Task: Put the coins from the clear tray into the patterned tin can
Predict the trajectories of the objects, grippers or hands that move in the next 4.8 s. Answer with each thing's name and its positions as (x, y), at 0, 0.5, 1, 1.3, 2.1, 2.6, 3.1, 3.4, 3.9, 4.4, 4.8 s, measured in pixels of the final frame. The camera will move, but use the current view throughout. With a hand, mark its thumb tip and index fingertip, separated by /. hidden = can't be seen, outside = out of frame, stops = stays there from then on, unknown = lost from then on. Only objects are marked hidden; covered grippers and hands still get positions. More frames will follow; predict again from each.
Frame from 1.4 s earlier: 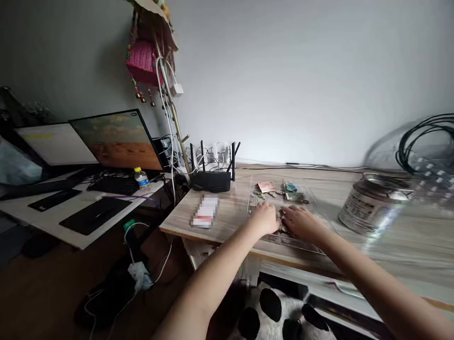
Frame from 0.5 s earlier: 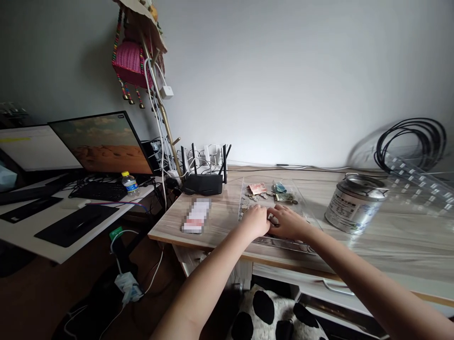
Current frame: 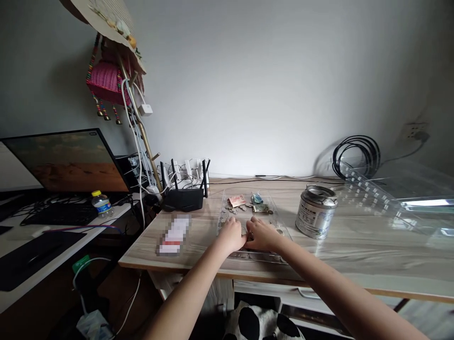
patterned tin can: (316, 212) (316, 212) (316, 212) (316, 212) (316, 212) (316, 212) (313, 214) (314, 217) (307, 214) stops
handful of coins: hidden hidden hidden (224, 211) (243, 215) (241, 215) (237, 206) (237, 206) (235, 206) stops
coin: hidden hidden hidden hidden hidden (247, 205) hidden hidden hidden (311, 198) (307, 198)
left hand: (248, 233)/(241, 228) (243, 234)/(241, 235) (240, 215)/(237, 224) (227, 203)/(226, 206) (243, 206)/(244, 203) (242, 205)/(241, 205) (242, 196)/(244, 198) (241, 196)/(242, 198) (239, 200)/(242, 199) stops
right hand: (245, 243)/(249, 231) (243, 240)/(249, 239) (242, 235)/(250, 240) (241, 230)/(252, 237) (239, 205)/(244, 212) (248, 205)/(248, 207) (307, 214)/(329, 195) (307, 222)/(332, 200) (301, 216)/(338, 196) (311, 199)/(311, 198) (307, 198)/(311, 200)

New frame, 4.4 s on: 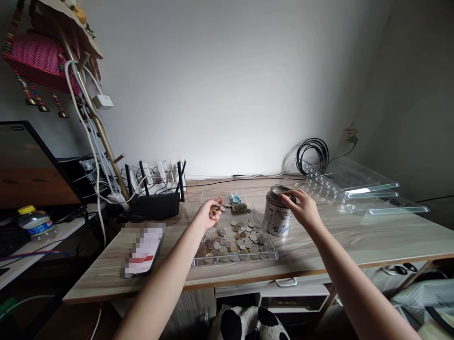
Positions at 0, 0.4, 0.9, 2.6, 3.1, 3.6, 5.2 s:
handful of coins: (214, 211) (213, 212) (215, 215) (216, 215) (216, 220) (214, 213) (217, 219)
coin: hidden hidden (229, 202) (280, 177) hidden hidden hidden
coin: hidden hidden hidden hidden (224, 207) (260, 184) hidden
left hand: (218, 203)/(222, 202) (218, 203)/(222, 201) (226, 205)/(227, 204) (221, 206)/(226, 204) (229, 208)/(229, 213) (221, 201)/(224, 206) (224, 201)/(229, 215)
right hand: (282, 195)/(282, 194) (279, 194)/(282, 196) (239, 198)/(237, 197) (281, 182)/(279, 180) (226, 205)/(223, 212) (263, 186)/(260, 185) (228, 206)/(227, 209)

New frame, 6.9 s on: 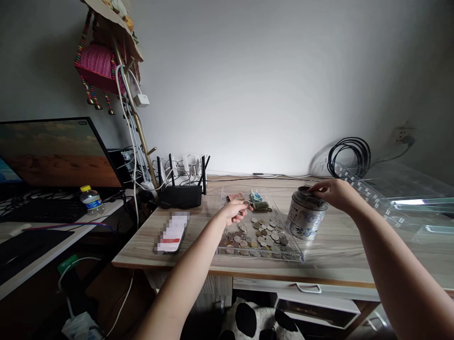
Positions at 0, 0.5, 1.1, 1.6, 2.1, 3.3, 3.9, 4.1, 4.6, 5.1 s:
coin: hidden (253, 205) (253, 205) (311, 188) (310, 188) hidden hidden hidden hidden hidden
coin: hidden hidden hidden hidden hidden (251, 204) (295, 193) (310, 189) hidden hidden
right hand: (314, 193)/(311, 192) (260, 207)/(255, 204) (261, 204)/(256, 204) (315, 189)/(315, 188) (314, 190)/(313, 189) (257, 202)/(253, 202) unknown

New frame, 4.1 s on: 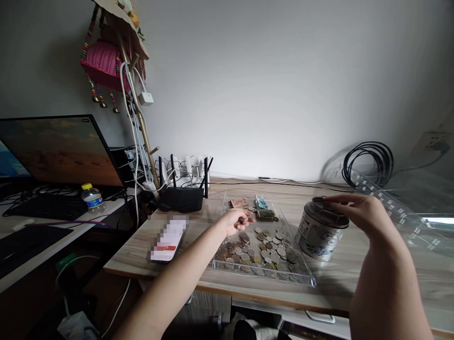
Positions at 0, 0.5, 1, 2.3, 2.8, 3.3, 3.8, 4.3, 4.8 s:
coin: hidden hidden hidden (253, 224) (331, 199) (324, 202) hidden hidden hidden
coin: hidden hidden hidden hidden hidden hidden hidden (256, 213) (321, 198)
left hand: (246, 219)/(252, 214) (253, 215)/(252, 216) (254, 214)/(252, 217) (255, 215)/(253, 224) (247, 215)/(252, 215) (253, 214)/(251, 216) (254, 214)/(251, 216) (255, 211)/(254, 217) (248, 216)/(253, 215)
right hand: (329, 203)/(327, 201) (328, 195)/(328, 191) (259, 222)/(248, 217) (257, 227)/(253, 229) (330, 198)/(333, 196) (324, 204)/(325, 203) (323, 191)/(325, 187) (257, 214)/(256, 215) (325, 197)/(326, 192)

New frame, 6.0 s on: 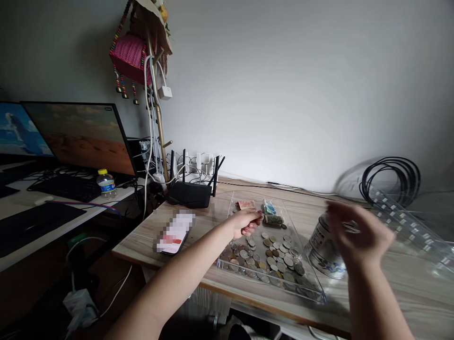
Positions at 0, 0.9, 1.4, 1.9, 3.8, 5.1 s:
handful of coins: (250, 224) (240, 210) (247, 223) (247, 221) (248, 221) (250, 225)
coin: hidden (335, 200) (351, 216) (345, 217) hidden hidden
left hand: (263, 211)/(258, 223) (240, 204)/(243, 203) (254, 213)/(258, 217) (257, 210)/(258, 216) (253, 216)/(258, 215) (267, 219)/(264, 223)
right hand: (324, 213)/(322, 204) (335, 206)/(334, 201) (355, 220)/(354, 217) (350, 220)/(350, 218) (349, 218)/(350, 215) (265, 223)/(263, 226)

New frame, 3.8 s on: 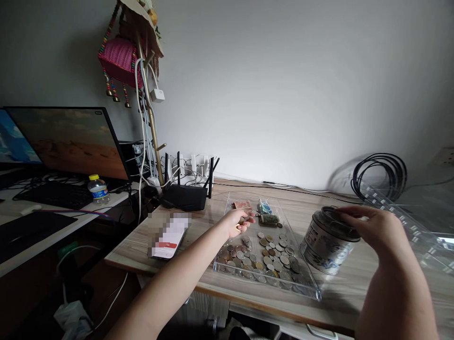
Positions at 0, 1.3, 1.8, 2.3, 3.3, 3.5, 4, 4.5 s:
coin: hidden (258, 219) (326, 198) (333, 212) hidden hidden hidden hidden
coin: hidden hidden hidden hidden (257, 220) (258, 223) (333, 203) (333, 212)
left hand: (248, 216)/(253, 215) (261, 219)/(258, 223) (251, 220)/(257, 219) (253, 218)/(254, 217) (261, 219)/(260, 224) (260, 219)/(259, 225) (251, 222)/(258, 219) (257, 215)/(257, 221)
right hand: (340, 214)/(341, 211) (259, 223)/(257, 226) (328, 200)/(333, 195) (335, 216)/(335, 210) (265, 228)/(257, 220) (264, 226)/(258, 226) (338, 204)/(339, 200) (338, 216)/(338, 213)

